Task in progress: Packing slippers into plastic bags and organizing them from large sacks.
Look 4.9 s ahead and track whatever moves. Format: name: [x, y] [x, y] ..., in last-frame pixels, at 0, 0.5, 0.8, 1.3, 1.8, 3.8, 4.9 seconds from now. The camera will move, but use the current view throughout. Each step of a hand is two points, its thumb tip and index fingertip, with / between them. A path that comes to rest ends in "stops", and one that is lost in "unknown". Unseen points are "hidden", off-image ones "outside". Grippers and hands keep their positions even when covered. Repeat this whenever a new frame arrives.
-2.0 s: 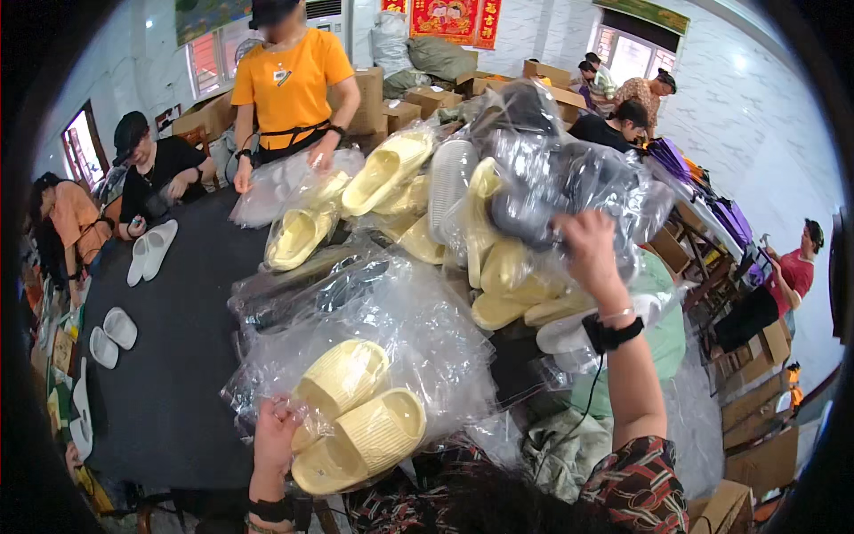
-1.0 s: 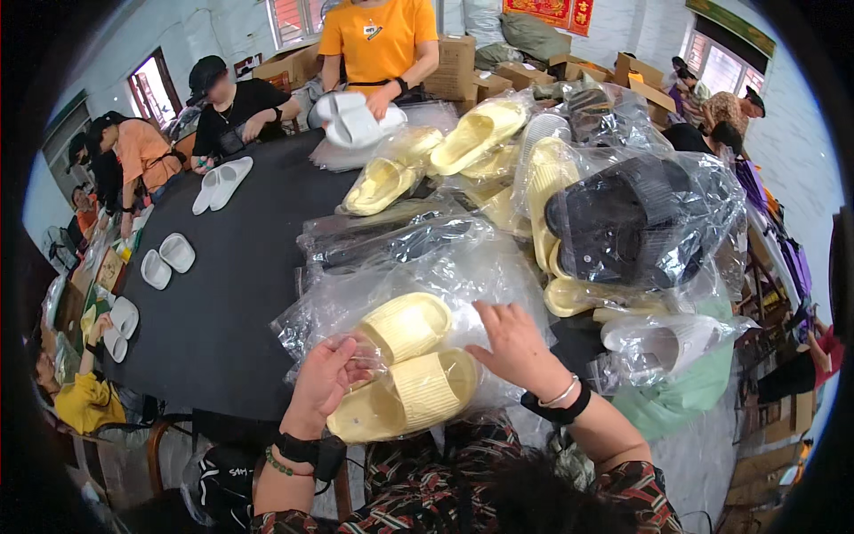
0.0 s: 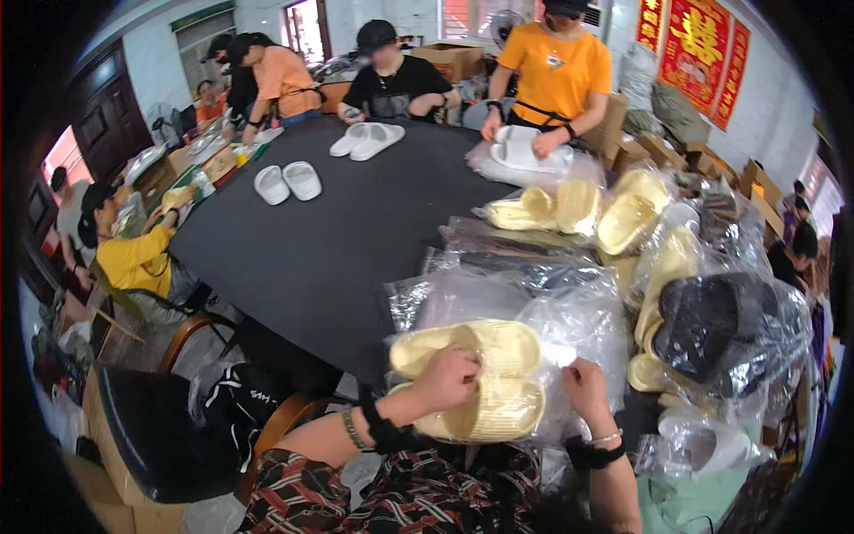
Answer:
pair of yellow slippers: [474, 380] [265, 241] [274, 247] stops
pair of black slippers: [514, 254] [514, 254] [514, 254] [547, 252] [503, 138] [505, 375] [321, 197]
left hand: [469, 382]/[472, 378] [278, 218]/[269, 207] [507, 269]/[511, 226] [529, 255]/[536, 230] [450, 121]/[454, 94] [500, 384]/[521, 370] [546, 230]/[532, 243]
right hand: [561, 371]/[571, 376] [566, 366]/[574, 371] [575, 376]/[583, 380] [625, 387]/[663, 354] [550, 384]/[563, 352] [585, 350]/[584, 354] [572, 359]/[573, 362]

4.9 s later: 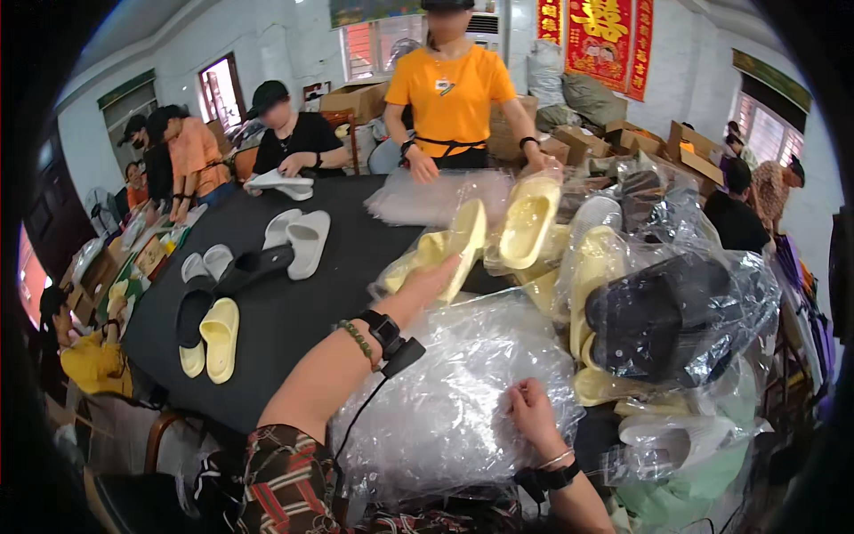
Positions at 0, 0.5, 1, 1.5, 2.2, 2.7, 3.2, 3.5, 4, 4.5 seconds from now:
pair of yellow slippers: [440, 254] [381, 283] [398, 423] [386, 419] [393, 389] hidden hidden hidden [444, 435] [415, 447]
left hand: [449, 270]/[441, 284] [361, 197]/[379, 199] [340, 366]/[351, 347] [330, 418]/[340, 390] [323, 435]/[317, 403] [423, 398]/[419, 368] [444, 415]/[441, 388] [434, 430]/[433, 400] [397, 442]/[399, 412] [353, 415]/[368, 415]
right hand: [511, 391]/[513, 392] [506, 388]/[510, 388] [524, 386]/[537, 367] [463, 427]/[489, 397] [666, 521]/[666, 515] [585, 518]/[586, 517] outside outside outside outside

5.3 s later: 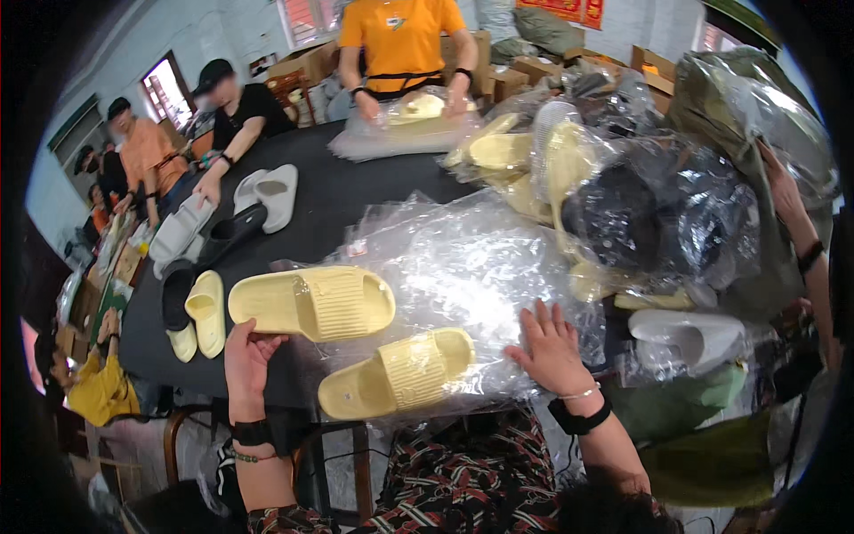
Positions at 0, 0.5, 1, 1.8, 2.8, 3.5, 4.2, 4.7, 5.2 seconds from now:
pair of yellow slippers: [350, 334] [214, 297] [177, 273] [177, 273] hidden hidden hidden hidden hidden
pair of white slippers: [686, 339] [686, 339] [686, 339] [686, 339] [686, 339] [546, 471] [676, 482] [800, 341] [448, 315]
left hand: [253, 316]/[266, 311] [149, 318]/[156, 308] [241, 292]/[227, 271] [431, 365]/[430, 315] unknown
right hand: [511, 351]/[531, 312] [522, 354]/[540, 313] [520, 352]/[543, 314] [547, 351]/[559, 318] [551, 450]/[561, 440] [546, 474]/[547, 474] [643, 512]/[660, 511] [741, 439]/[782, 404] [495, 418]/[482, 409]

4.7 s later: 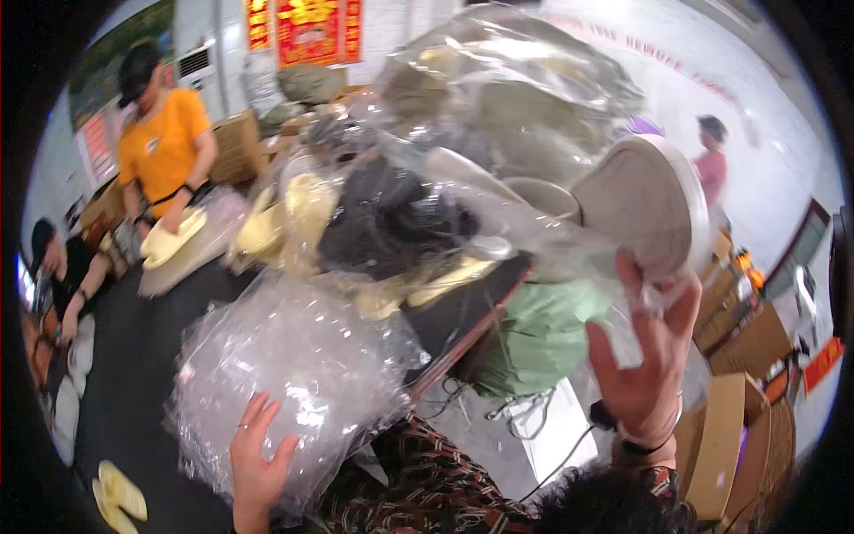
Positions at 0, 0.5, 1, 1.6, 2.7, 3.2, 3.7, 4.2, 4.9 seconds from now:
pair of black slippers: [398, 220] [398, 220] [398, 220] [398, 220] [398, 220] [398, 220] [398, 201] [242, 175] [270, 431]
pair of white slippers: [587, 214] [276, 394] [278, 397] [269, 400] hidden hidden hidden hidden hidden
left hand: [289, 443]/[273, 405] [232, 456]/[238, 445] [273, 428]/[263, 404] [295, 402]/[260, 354] [306, 445]/[276, 408] [324, 445]/[300, 410] [322, 444]/[294, 410] [308, 433]/[286, 409] [230, 473]/[226, 473]
right hand: [593, 335]/[609, 277] [366, 457]/[352, 456] [341, 387]/[320, 330] [344, 393]/[327, 339] [346, 389]/[341, 337] [377, 344]/[354, 304] [433, 205]/[418, 177] [364, 148]/[358, 130] [334, 388]/[320, 353]

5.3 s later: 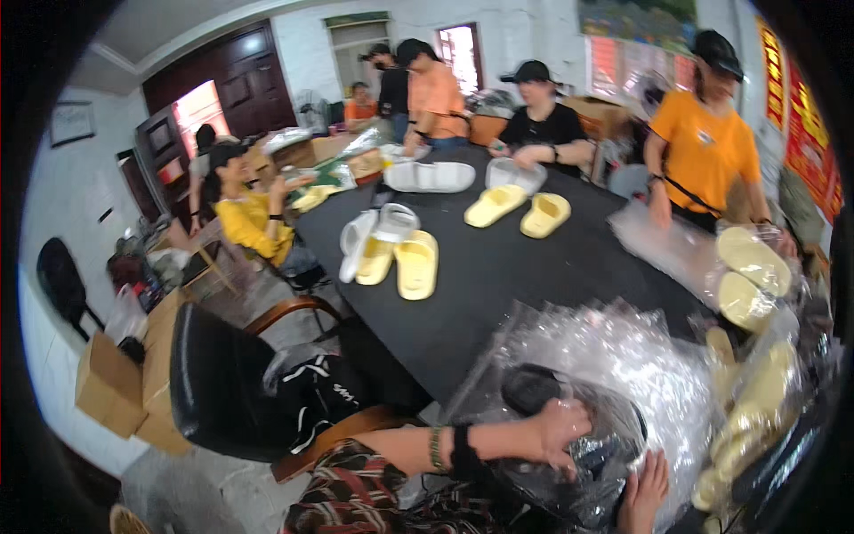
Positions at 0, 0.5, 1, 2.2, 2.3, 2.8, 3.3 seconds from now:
pair of black slippers: [576, 434] [522, 406] [422, 225] [433, 218] stops
stack of clear plastic bags: [600, 387] [600, 387] [600, 387] [600, 387] [606, 412] [610, 419] [608, 420]
left hand: [568, 471]/[581, 430] [523, 417]/[511, 403] [485, 276]/[471, 265] [520, 520]/[568, 493] [504, 506]/[550, 488] [660, 432]/[655, 412] [691, 427]/[678, 418]
right hand: [630, 476]/[651, 453] [631, 477]/[655, 451] [618, 476]/[651, 451] [632, 484]/[663, 442] [619, 493]/[649, 452] [582, 507]/[609, 466] [571, 505]/[594, 469]

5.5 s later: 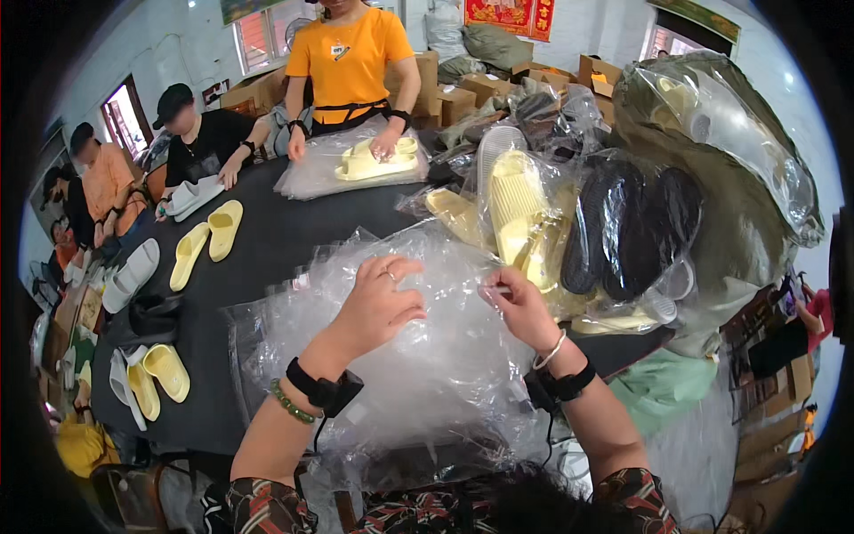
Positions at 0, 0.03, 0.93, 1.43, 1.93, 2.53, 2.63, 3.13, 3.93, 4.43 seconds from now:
stack of clear plastic bags: [400, 354] [400, 352] [395, 343] [386, 349] [387, 351] [380, 342] [381, 342] [374, 344] [385, 360] [384, 358]
left hand: [418, 311]/[412, 305] [423, 303]/[417, 298] [382, 261]/[384, 238] [381, 308]/[360, 253] [416, 423]/[414, 370] [341, 374]/[332, 349] [340, 376]/[338, 363] [327, 387]/[330, 383] [368, 374]/[372, 370] [332, 356]/[341, 352]
right hand: [482, 295]/[486, 289] [483, 289]/[485, 284] [484, 362]/[479, 321] [485, 375]/[485, 354] [456, 359]/[457, 354] [442, 362]/[436, 344] [465, 315]/[473, 293] [430, 373]/[434, 360] [460, 436]/[452, 437] [474, 380]/[470, 342]

